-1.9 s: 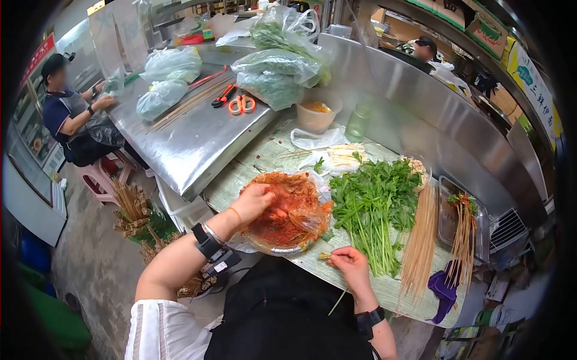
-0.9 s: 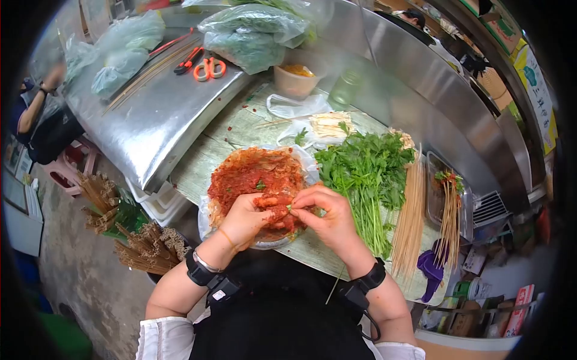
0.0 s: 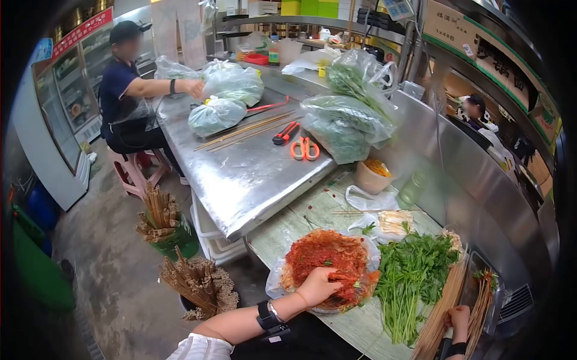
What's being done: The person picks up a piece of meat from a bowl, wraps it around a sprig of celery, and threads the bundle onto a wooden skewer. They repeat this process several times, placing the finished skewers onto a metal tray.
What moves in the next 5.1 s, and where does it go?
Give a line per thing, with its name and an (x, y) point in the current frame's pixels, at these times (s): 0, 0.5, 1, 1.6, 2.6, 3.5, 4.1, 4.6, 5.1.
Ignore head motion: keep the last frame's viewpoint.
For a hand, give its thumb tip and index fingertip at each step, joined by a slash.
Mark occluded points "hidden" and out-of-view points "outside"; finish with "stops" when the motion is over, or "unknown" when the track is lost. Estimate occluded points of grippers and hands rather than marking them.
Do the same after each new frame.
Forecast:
short celery sprig: (357, 284) (353, 270) (354, 272) (354, 278) (352, 273) (349, 264) stops
piece of red marinated meat: (347, 286) (343, 275) (344, 279) (343, 283) (344, 279) (339, 272) (338, 270) stops
pair of wooden skewers: hidden (460, 294) (409, 319) (420, 289) (424, 302) (378, 347) (363, 340) (359, 347) (358, 338)
left hand: (342, 284)/(346, 277) (338, 274)/(346, 264) (337, 276)/(345, 265) (339, 284)/(349, 277) (341, 275)/(347, 269) (334, 269)/(337, 259) (331, 272)/(338, 262) (332, 269)/(339, 259) (328, 270)/(335, 261)
right hand: (450, 311)/(451, 315) (450, 296)/(447, 297) (379, 304)/(372, 303) (411, 278)/(397, 281) (417, 290)/(405, 292) (360, 312)/(363, 305) (350, 308)/(365, 292) (359, 318)/(353, 306) (355, 309)/(356, 300)

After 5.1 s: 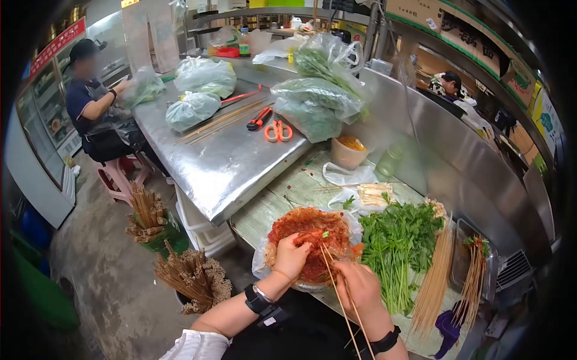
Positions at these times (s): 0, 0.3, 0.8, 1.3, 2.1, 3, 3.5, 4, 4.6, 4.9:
short celery sprig: (325, 234) (329, 238) (345, 234) (492, 236) hidden hidden hidden hidden hidden hidden
piece of red marinated meat: (316, 239) (320, 242) (339, 240) (488, 238) hidden hidden hidden hidden hidden hidden
pair of wooden skewers: (348, 306) (351, 308) (393, 282) (483, 278) hidden hidden hidden hidden hidden hidden
long leafy celery stalk: hidden hidden hidden hidden hidden (430, 286) (446, 260) (415, 267) hidden hidden
left hand: (311, 243)/(317, 234) (316, 245)/(321, 235) (315, 234)/(309, 218) (316, 240)/(316, 228) (313, 247)/(322, 232) (316, 246)/(323, 234) (316, 246)/(324, 234) stops
right hand: (340, 277)/(339, 267) (337, 272)/(336, 263) (396, 281)/(386, 276) (495, 267)/(494, 261) (395, 249)/(397, 243) (434, 272)/(429, 277) (441, 262)/(436, 262) (416, 266)/(419, 266) (398, 268)/(402, 268) (427, 259)/(427, 251)

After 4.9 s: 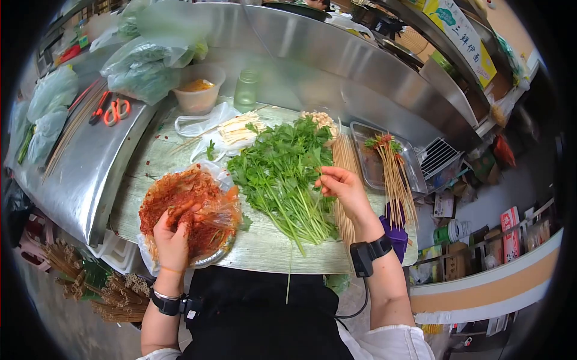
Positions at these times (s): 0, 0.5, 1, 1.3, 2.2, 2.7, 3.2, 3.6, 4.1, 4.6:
leafy celery sprig: (320, 178) (340, 171) (332, 170) (336, 165) (261, 226) (236, 237) (233, 245) (256, 240) (250, 248) (251, 251)
left hand: (186, 221)/(190, 204) (187, 219)/(190, 203) (185, 221)/(188, 202) (186, 221)/(188, 209) (203, 229)/(201, 218) (229, 247)/(223, 233) (225, 247)/(220, 232) (152, 223)/(151, 210) (175, 202)/(171, 196) (171, 211)/(176, 206)
right hand: (323, 178)/(319, 169) (344, 178)/(343, 180) (334, 178)/(335, 180) (334, 175)/(328, 173) (270, 220)/(268, 216) (244, 232)/(246, 226) (240, 235)/(241, 225) (261, 233)/(263, 228) (255, 241)/(256, 237) (256, 244)/(256, 239)

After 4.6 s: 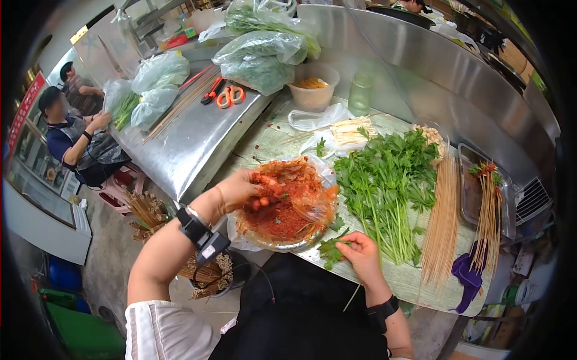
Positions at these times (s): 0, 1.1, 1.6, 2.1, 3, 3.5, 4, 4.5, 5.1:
leafy celery sprig: (332, 250) (329, 251) (335, 241) (290, 228) (306, 218) (295, 201) (295, 202) (296, 221) (299, 218)
piece of red marinated meat: (268, 190) (259, 193) (267, 194) (280, 219) (296, 215) (284, 200) (285, 203) (286, 215) (291, 212)
pair of wooden skewers: hidden hidden hidden hidden (449, 219) (441, 197) (364, 231) (380, 199) (396, 201)
left hand: (269, 193)/(275, 190) (260, 192)/(268, 188) (267, 198)/(274, 189) (285, 216)/(295, 209) (295, 217)/(301, 206) (286, 203)/(287, 188) (285, 205)/(287, 188) (287, 220)/(293, 206) (290, 223)/(295, 204)
right hand: (339, 245)/(341, 241) (337, 244)/(339, 240) (347, 241)/(349, 233) (306, 223)/(305, 214) (448, 219)/(450, 224) (442, 196)/(439, 198) (324, 232)/(323, 227) (372, 185)/(355, 193) (368, 188)/(354, 198)

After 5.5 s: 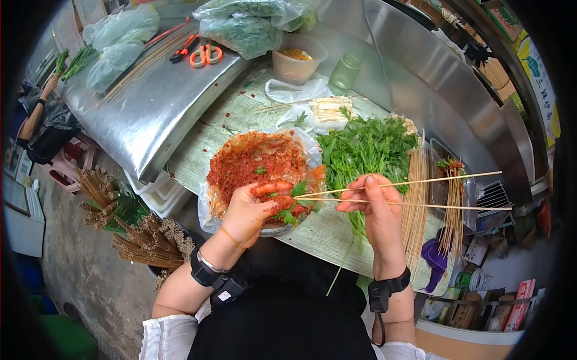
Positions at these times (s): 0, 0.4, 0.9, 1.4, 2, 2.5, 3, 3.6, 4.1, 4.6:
leafy celery sprig: (292, 202) (292, 205) (286, 187) (283, 183) (292, 182) (440, 138) (457, 165) hidden hidden hidden
piece of red marinated meat: (283, 202) (284, 197) (278, 187) (275, 184) (283, 184) (441, 136) (460, 163) hidden hidden hidden
pair of wooden skewers: (398, 193) (398, 192) (396, 222) (371, 247) (325, 282) (454, 207) (461, 207) hidden hidden hidden
leafy celery sprig: hidden hidden hidden hidden hidden hidden hidden (409, 185) (384, 202) (333, 223)
left hand: (284, 202)/(289, 186) (280, 198)/(289, 187) (271, 185)/(277, 172) (268, 186)/(271, 172) (268, 184)/(269, 172) (261, 166)/(253, 142) (264, 171)/(262, 153) (263, 178)/(267, 162) (263, 180)/(269, 163) (324, 224)/(325, 217)
right hand: (373, 177)/(355, 184) (376, 178)/(357, 183) (381, 199)/(362, 201) (348, 222)/(336, 216) (295, 217)/(296, 208) (460, 206)/(454, 195) (454, 188)/(449, 185) (414, 183)/(411, 180) (405, 193)/(398, 188) (350, 215)/(347, 206)

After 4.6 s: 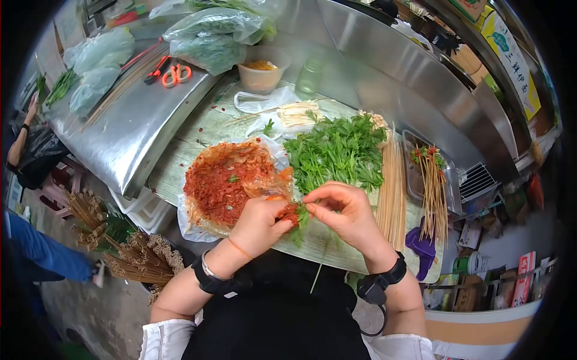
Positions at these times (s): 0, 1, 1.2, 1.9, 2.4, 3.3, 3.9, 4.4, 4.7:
leafy celery sprig: (299, 219) (303, 209) (300, 226) (302, 230) (302, 231) (305, 231) (303, 235) (299, 218) (254, 206)
piece of red marinated meat: hidden hidden hidden hidden hidden hidden (223, 171) (226, 181) (242, 196)
left hand: (292, 221)/(292, 214) (220, 186)/(225, 174) (202, 186)/(206, 174) (220, 189)/(222, 185) (216, 168)/(220, 159) (234, 172)/(237, 169) (228, 168)/(233, 166) (230, 183)/(238, 177) (242, 189)/(255, 193)
right hand: (313, 208)/(309, 201) (307, 211)/(309, 202) (306, 225)/(308, 219) (308, 229)/(310, 224) (308, 229)/(310, 223) (310, 230)/(312, 225) (308, 233)/(311, 226) (310, 223)/(310, 215) (271, 207)/(273, 201)

